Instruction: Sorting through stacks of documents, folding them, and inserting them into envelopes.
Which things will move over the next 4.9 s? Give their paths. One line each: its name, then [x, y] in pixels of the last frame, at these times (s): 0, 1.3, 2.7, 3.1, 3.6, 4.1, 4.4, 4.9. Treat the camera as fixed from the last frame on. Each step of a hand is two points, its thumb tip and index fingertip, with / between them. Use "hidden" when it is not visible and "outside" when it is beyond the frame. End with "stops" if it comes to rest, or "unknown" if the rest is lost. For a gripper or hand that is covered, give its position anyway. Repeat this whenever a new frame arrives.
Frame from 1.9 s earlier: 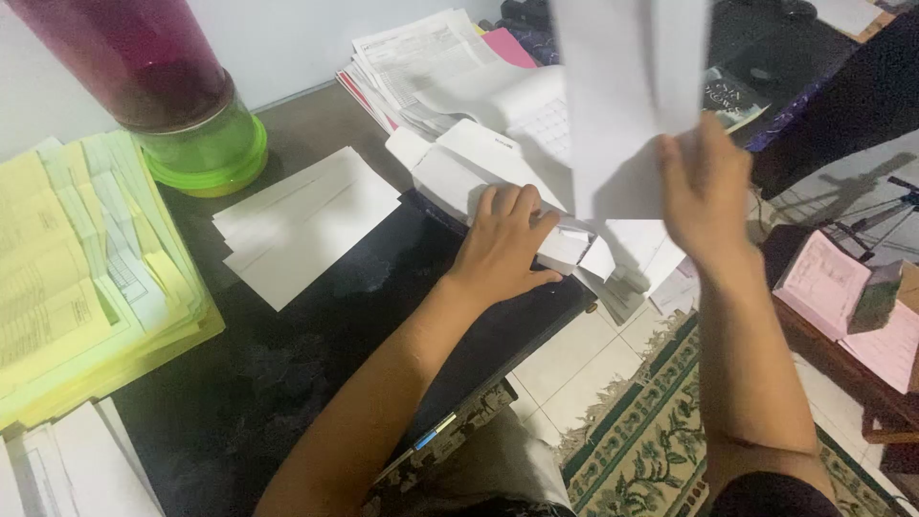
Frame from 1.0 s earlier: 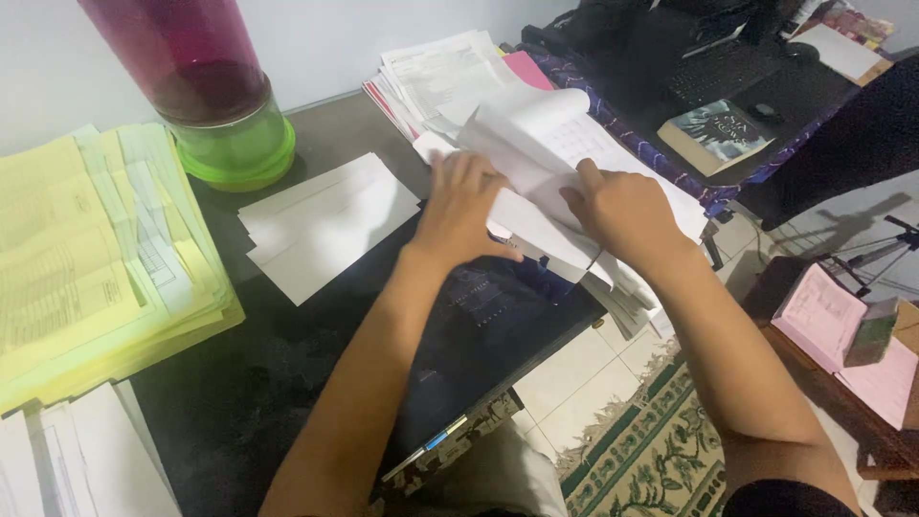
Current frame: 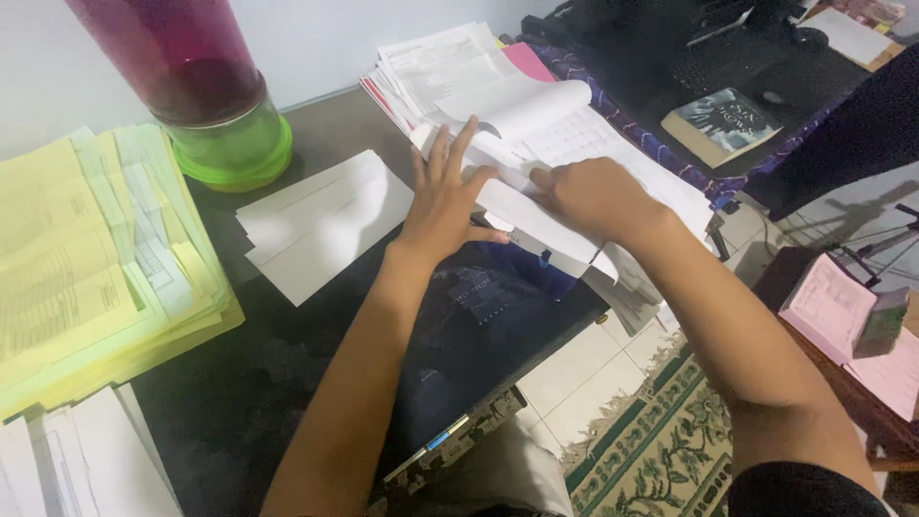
white envelope: [333, 234] [333, 234] [332, 249] [308, 356] [265, 447] [310, 408] [298, 354] [287, 333]
left hand: [504, 242]/[493, 175] [518, 255]/[524, 185] [266, 218]/[275, 214] [278, 285]/[263, 265] [254, 355]/[251, 317] [257, 330]/[245, 308] [245, 328]/[180, 296] [261, 337]/[236, 300]
right hand: [539, 196]/[560, 196] [561, 238]/[573, 227] [325, 263]/[315, 242] [313, 347]/[306, 310] [239, 414]/[299, 408] [304, 386]/[321, 379] [305, 325]/[308, 316] [313, 309]/[303, 295]

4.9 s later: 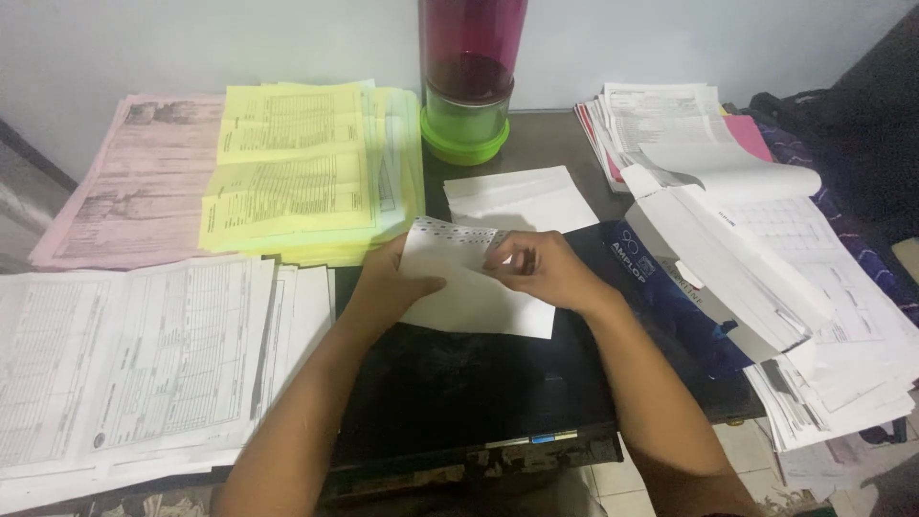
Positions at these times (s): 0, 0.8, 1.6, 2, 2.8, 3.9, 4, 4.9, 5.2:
white envelope: [477, 284] [487, 330] [555, 395] stops
green printed form: hidden [520, 203] [447, 254] [452, 239] [457, 221] [466, 268] [458, 264] [461, 273] [462, 274]
left hand: [444, 280]/[437, 244] [452, 323]/[438, 275] [454, 258]/[457, 229] [415, 245]/[404, 235] [401, 245]/[366, 201] [416, 204]/[414, 185] [402, 204]/[393, 184] [407, 212]/[396, 196] [401, 210]/[395, 195]
right hand: [493, 276]/[490, 262] [550, 202]/[554, 202] [487, 250]/[485, 258] [524, 226]/[525, 226] [581, 190]/[579, 190] [527, 110]/[549, 108] [526, 169]/[547, 160] [539, 211]/[528, 216] [544, 210]/[533, 212]

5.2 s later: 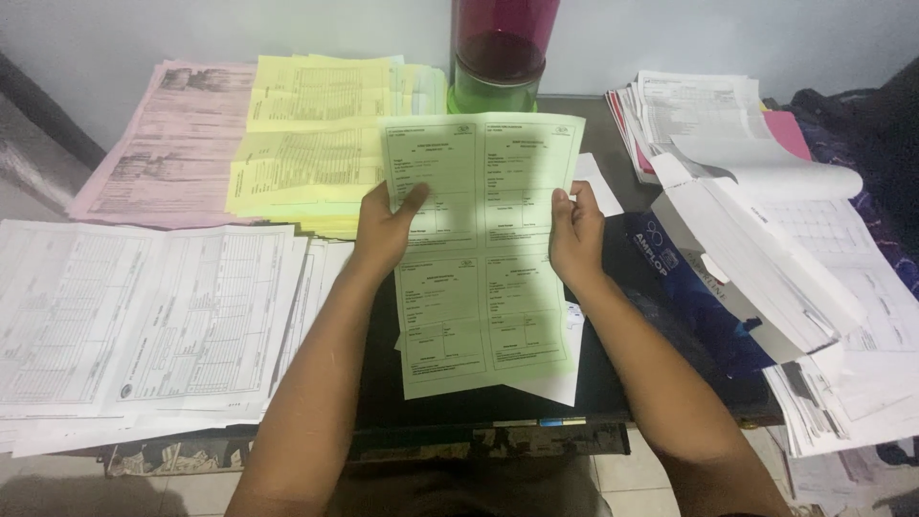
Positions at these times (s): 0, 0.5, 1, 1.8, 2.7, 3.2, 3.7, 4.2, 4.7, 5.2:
white envelope: [561, 379] [561, 379] [561, 379] [561, 379] [524, 347] [555, 377] outside outside [796, 236] [792, 219]
green printed form: [481, 251] [483, 249] [507, 217] [320, 117] [340, 148] stops
left hand: [424, 183]/[419, 169] [427, 181]/[422, 164] [466, 209]/[437, 172] [269, 97]/[264, 108] [480, 264]/[484, 227] [511, 316]/[505, 308] [797, 288]/[792, 247] [786, 343]/[777, 291] [783, 343]/[775, 286] [759, 316]/[749, 214]
right hand: [568, 194]/[557, 196] [571, 192]/[559, 196] [605, 180]/[596, 178] [588, 176]/[571, 183] [502, 299]/[513, 286] [532, 335]/[525, 321] outside outside [840, 279]/[856, 293] [821, 279]/[833, 276]

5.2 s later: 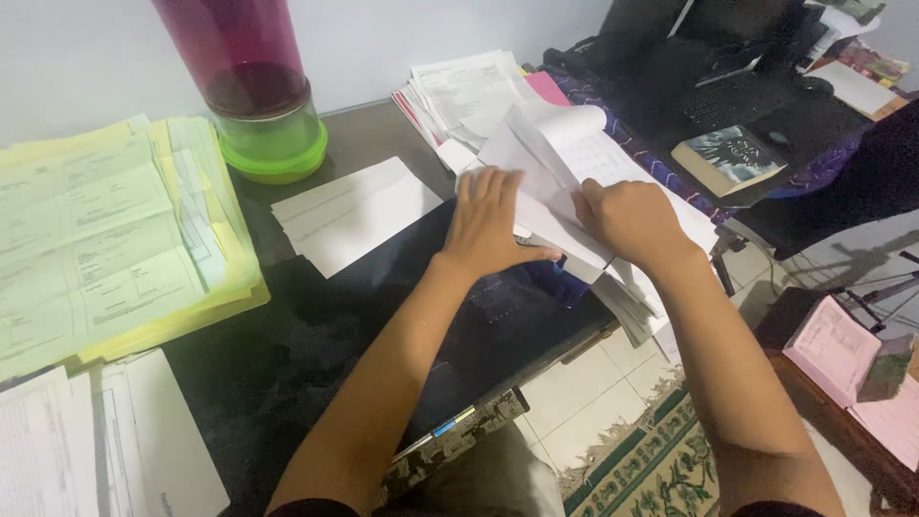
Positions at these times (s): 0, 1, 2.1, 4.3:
white envelope: [540, 172] [537, 189] [548, 197] hidden
left hand: [559, 255]/[521, 174] [536, 253]/[515, 187] [562, 265]/[565, 206] outside
right hand: [591, 206]/[598, 200] [552, 208]/[561, 204] [587, 228]/[588, 208] [369, 265]/[363, 242]

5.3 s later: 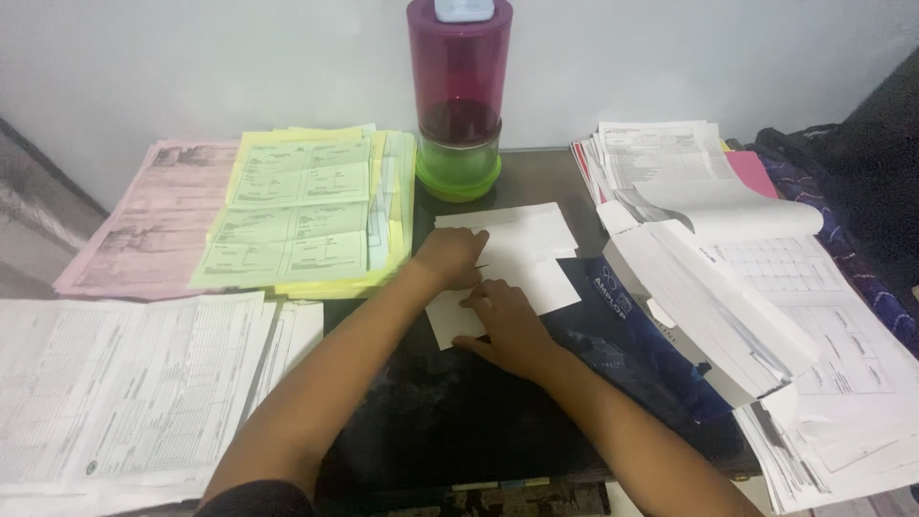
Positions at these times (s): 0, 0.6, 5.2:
left hand: [476, 271]/[482, 235] outside unknown
right hand: [455, 338]/[464, 303] [456, 342]/[459, 300] [471, 321]/[493, 272]

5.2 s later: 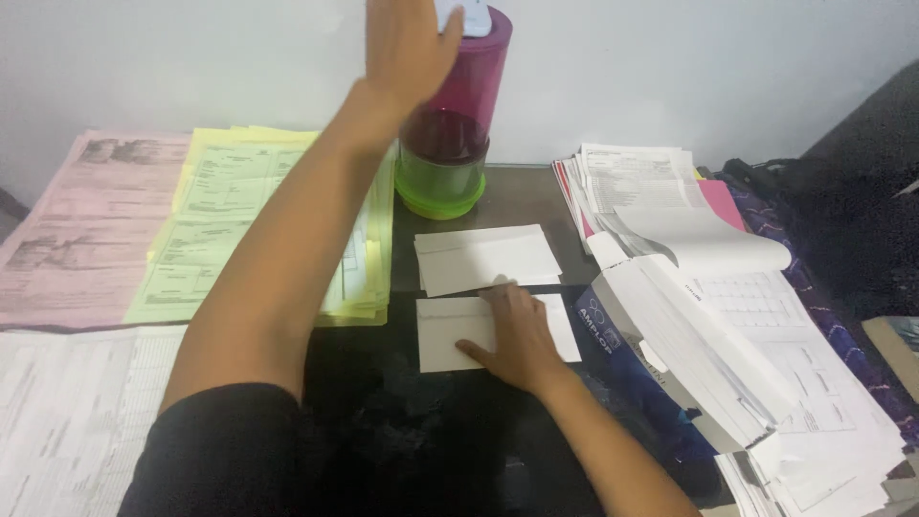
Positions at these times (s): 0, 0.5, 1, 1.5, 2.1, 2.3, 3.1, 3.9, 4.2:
white envelope: [495, 332] [496, 386] [510, 396] [505, 402] [491, 357] [469, 375] [467, 420] [470, 432] [470, 432]
folded yellow form: hidden hidden hidden hidden hidden hidden [473, 336] [474, 307] [512, 301]
right hand: [458, 346]/[482, 296] [474, 338]/[497, 305] [525, 316]/[516, 308] [504, 357]/[507, 349] [483, 348]/[488, 337] [475, 364]/[486, 362] [508, 309]/[501, 307] [499, 318]/[501, 323] [530, 295]/[522, 307]

